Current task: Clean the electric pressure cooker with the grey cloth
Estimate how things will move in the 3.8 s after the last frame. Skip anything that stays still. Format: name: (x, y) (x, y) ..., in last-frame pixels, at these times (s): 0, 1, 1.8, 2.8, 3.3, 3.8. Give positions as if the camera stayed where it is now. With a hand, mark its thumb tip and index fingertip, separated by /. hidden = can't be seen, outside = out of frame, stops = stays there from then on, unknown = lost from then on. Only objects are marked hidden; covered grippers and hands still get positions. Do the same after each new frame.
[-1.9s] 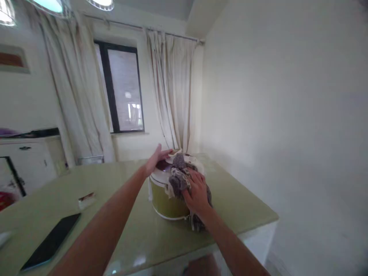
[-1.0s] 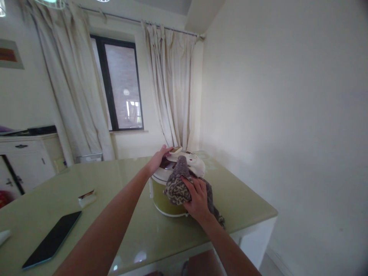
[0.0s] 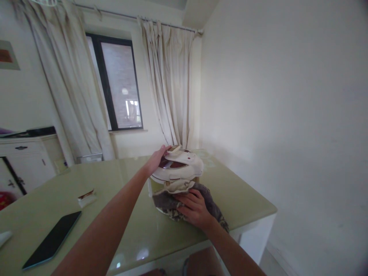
grey patterned cloth: (187, 202) (205, 209) hidden (217, 209) (213, 209) (222, 211)
left hand: (164, 144)/(171, 147) (169, 150)/(172, 147) (170, 151)/(172, 147) (170, 151)/(171, 147) (170, 151)/(172, 147) (201, 171)/(199, 158)
right hand: (180, 208)/(176, 210) (200, 181)/(196, 179) unknown

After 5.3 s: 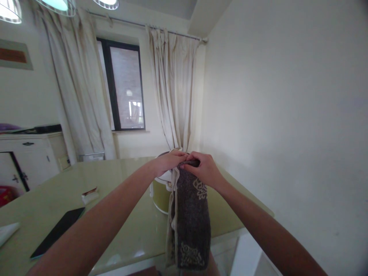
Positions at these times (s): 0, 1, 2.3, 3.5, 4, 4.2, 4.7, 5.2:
grey patterned cloth: (190, 215) (216, 205) (211, 224) (150, 194) (155, 176) (156, 168) (166, 176) (174, 179)
left hand: (194, 158)/(194, 163) (214, 210)/(199, 176) (190, 206)/(194, 199) (153, 182)/(159, 178) (165, 157)/(166, 156) (165, 152)/(167, 155) (173, 168)/(176, 161) (202, 189)/(207, 177)
right hand: (181, 165)/(185, 165) (214, 151)/(211, 155) (220, 196)/(220, 191) (168, 149)/(169, 151) (170, 147)/(169, 151) (171, 147)/(170, 151) (173, 146)/(170, 148) (171, 149)/(169, 152)

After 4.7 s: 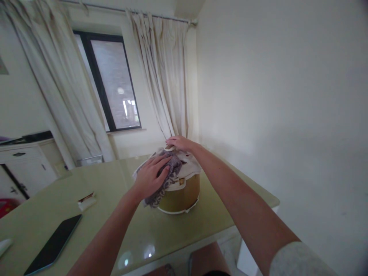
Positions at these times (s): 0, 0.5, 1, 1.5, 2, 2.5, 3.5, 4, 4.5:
grey patterned cloth: (161, 175) (170, 177) (169, 175) (172, 209) (154, 200) (145, 186) (155, 178) (163, 180) (169, 180)
left hand: (167, 166)/(171, 158) (200, 185)/(205, 172) (185, 167)/(188, 156) (185, 212)/(194, 203) (160, 207)/(162, 204) (148, 182)/(152, 171) (149, 178)/(145, 164) (187, 189)/(191, 175) (181, 189)/(182, 174)

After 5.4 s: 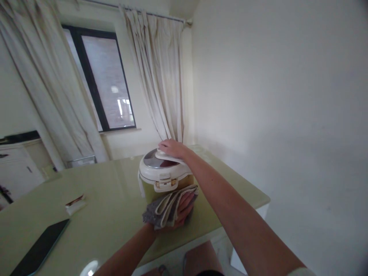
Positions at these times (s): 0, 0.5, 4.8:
grey patterned cloth: (168, 208) (182, 195) (144, 202)
green and white electric pressure cooker: (167, 179) (167, 179) (172, 185)
left hand: (185, 215)/(195, 203) (196, 200)/(205, 194) (130, 191)/(131, 183)
right hand: (159, 146)/(158, 149) (159, 146)/(157, 148) (198, 174)/(190, 171)

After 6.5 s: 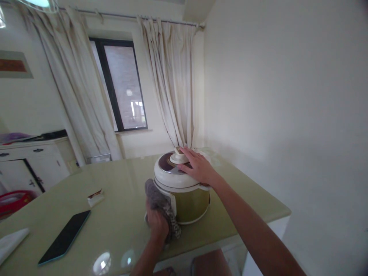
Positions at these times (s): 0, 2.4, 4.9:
right hand: (178, 165)/(178, 148) (166, 151)/(171, 152) (210, 161)/(205, 159)

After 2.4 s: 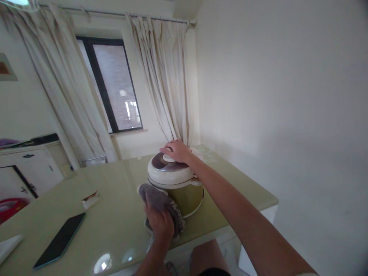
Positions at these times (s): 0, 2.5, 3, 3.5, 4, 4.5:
grey patterned cloth: (162, 205) (168, 203) (150, 175) (157, 181) (167, 188) (180, 194)
green and white electric pressure cooker: (176, 184) (176, 183) (175, 185) (174, 187) (173, 191) (172, 178)
left hand: (163, 209)/(150, 197) (157, 202)/(150, 191) (151, 155)/(154, 155) unknown
right hand: (158, 151)/(164, 152) (201, 159)/(197, 156) (201, 157)/(196, 155) (199, 155)/(193, 154) (197, 154)/(192, 154) (197, 149)/(196, 154)

